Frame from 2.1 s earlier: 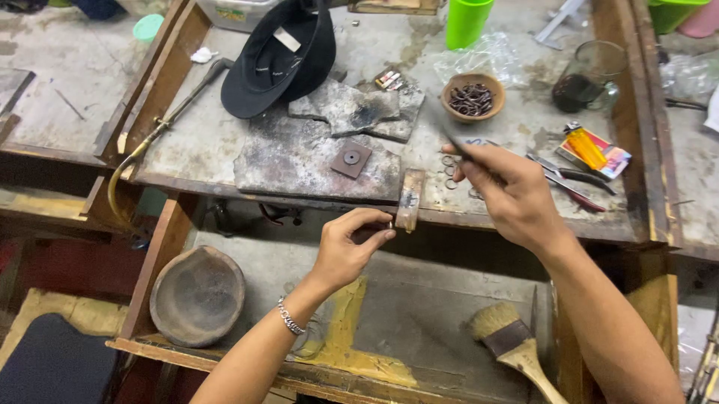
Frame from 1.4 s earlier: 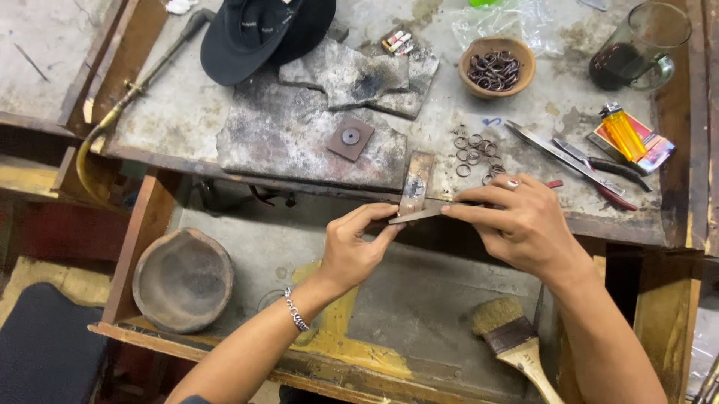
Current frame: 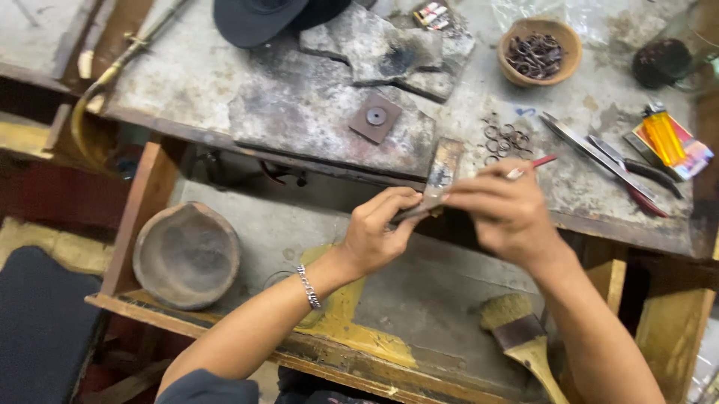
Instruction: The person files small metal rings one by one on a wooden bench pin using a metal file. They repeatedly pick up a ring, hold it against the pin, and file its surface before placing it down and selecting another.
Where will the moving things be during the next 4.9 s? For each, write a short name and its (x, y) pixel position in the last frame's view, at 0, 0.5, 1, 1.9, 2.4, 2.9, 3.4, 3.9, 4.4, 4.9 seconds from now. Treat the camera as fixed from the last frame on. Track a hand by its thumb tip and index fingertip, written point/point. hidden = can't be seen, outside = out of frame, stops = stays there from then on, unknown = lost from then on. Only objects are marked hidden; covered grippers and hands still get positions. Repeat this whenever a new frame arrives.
right hand: (469, 200)/(446, 206) (459, 207)/(436, 206) (455, 207)/(433, 208) (452, 203)/(436, 206) (472, 212)/(446, 207) (476, 197)/(459, 199) (478, 202)/(453, 202) (454, 206)/(437, 209) (464, 207)/(443, 211) (472, 197)/(453, 206)

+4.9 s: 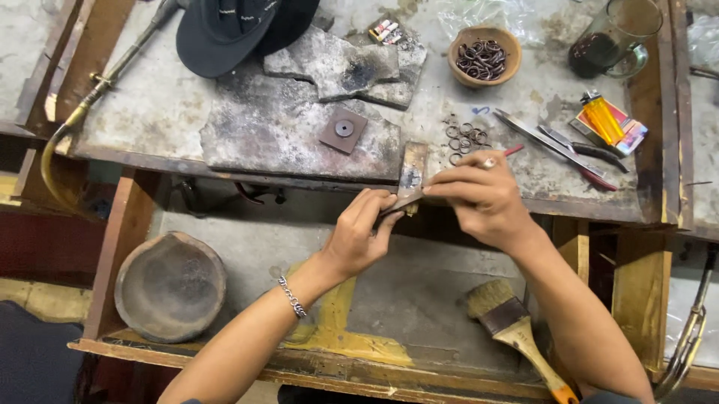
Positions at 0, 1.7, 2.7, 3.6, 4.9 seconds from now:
metal file with red handle: (443, 186) (432, 197) (423, 190) (438, 187) (433, 187)
left hand: (399, 210)/(395, 200) (368, 208)/(378, 188) (398, 207)/(393, 198) stops
right hand: (440, 190)/(423, 199) (436, 201)/(418, 202) (422, 193)/(412, 200) stops

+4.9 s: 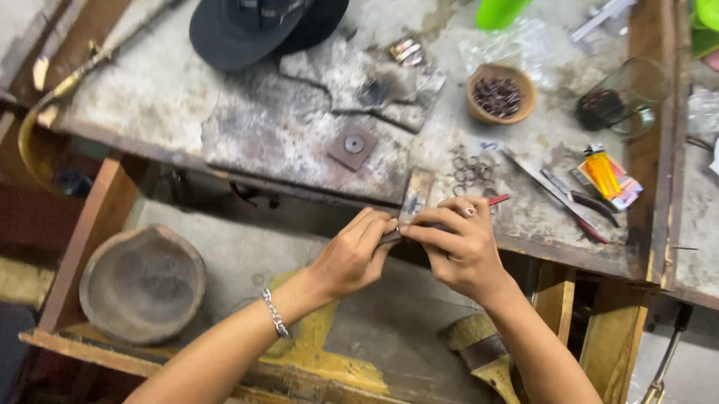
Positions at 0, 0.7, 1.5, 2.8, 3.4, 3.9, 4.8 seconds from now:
metal file with red handle: (436, 222) (437, 224) (440, 224) (432, 267) (442, 248) (448, 232) (429, 230)
small metal ring: (397, 229) (396, 229) (396, 230) (411, 254) (398, 241) (397, 234) (396, 232)
left hand: (399, 238)/(399, 228) (396, 237)/(396, 227) (397, 237)/(396, 226) (406, 253)/(415, 243) (399, 248)/(399, 232) (402, 244)/(397, 229) (397, 237)/(399, 227)
right hand: (424, 228)/(410, 234) (424, 230)/(411, 235) (433, 225)/(419, 231) (415, 261)/(413, 258) (429, 253)/(424, 230) (452, 236)/(433, 233) (433, 229)/(421, 237)

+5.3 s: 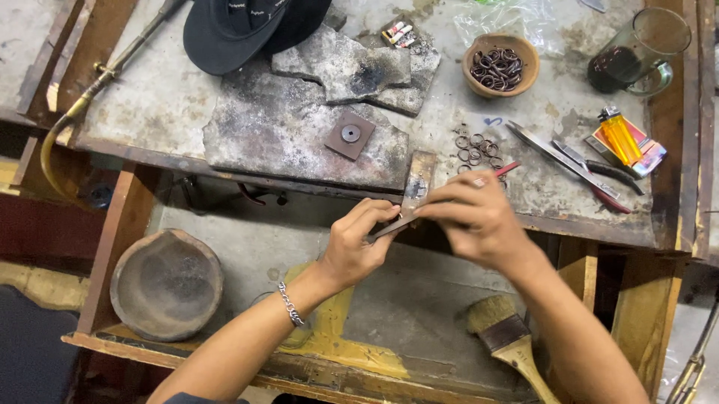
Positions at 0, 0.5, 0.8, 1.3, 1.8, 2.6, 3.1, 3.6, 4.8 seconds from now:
metal file with red handle: (434, 208) (434, 207) (442, 202) (448, 205) (443, 208) (451, 201) (447, 201) stops

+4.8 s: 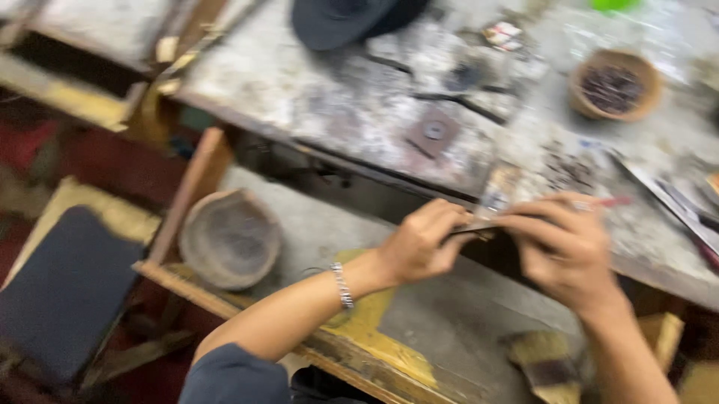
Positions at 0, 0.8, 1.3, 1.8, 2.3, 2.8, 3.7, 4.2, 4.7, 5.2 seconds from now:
metal file with red handle: (522, 219) (518, 217) (510, 215) (517, 224) (524, 223) (535, 222) (526, 222) (585, 222) (566, 258) (567, 267)
small metal ring: (472, 221) (460, 221) (492, 216) (500, 221) (469, 224) (457, 223) (447, 219) (460, 232) (487, 245) (491, 252)
left hand: (471, 234)/(473, 223) (463, 229)/(466, 222) (476, 234)/(483, 222) (487, 240)/(495, 225) (474, 235)/(476, 222) (474, 235)/(479, 220) (474, 232)/(472, 224) (487, 243)/(493, 227) (507, 259)/(503, 232) (508, 256)/(509, 248)
right hand: (521, 222)/(495, 224) (508, 222)/(492, 224) (517, 222)/(505, 219) (517, 218)/(503, 219) (521, 221)/(507, 229) (531, 219)/(517, 227) (535, 232)/(509, 227) (581, 219)/(570, 215) (527, 249)/(522, 236) (514, 253)/(515, 247)

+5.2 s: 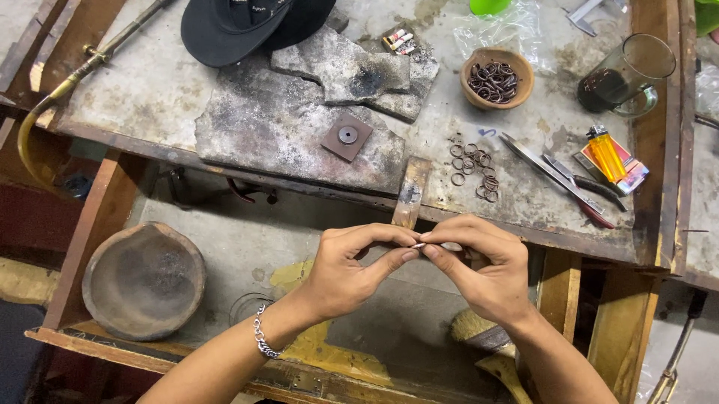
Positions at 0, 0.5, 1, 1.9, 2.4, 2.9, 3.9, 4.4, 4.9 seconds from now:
metal file with red handle: (470, 249) (375, 319) (409, 301) (504, 227) (456, 202) (451, 211) (443, 207) (438, 206) (434, 210)
small metal ring: (418, 246) (374, 303) (331, 359) stops
small metal ring: (457, 178) (457, 178) (457, 178) (384, 215) (392, 223) (399, 225) (393, 221) stops
left hand: (416, 250)/(415, 243) (363, 212)/(374, 208) (451, 200)/(462, 193) (379, 220)/(384, 216) (390, 228)/(388, 210) (398, 231)/(392, 216) stops
right hand: (425, 245)/(423, 240) (372, 327)/(362, 321) (403, 315)/(408, 310) (468, 236)/(454, 226) (448, 206)/(436, 203) (445, 212)/(436, 219) (437, 216)/(421, 221) (436, 209)/(417, 220) (431, 213)/(412, 223)

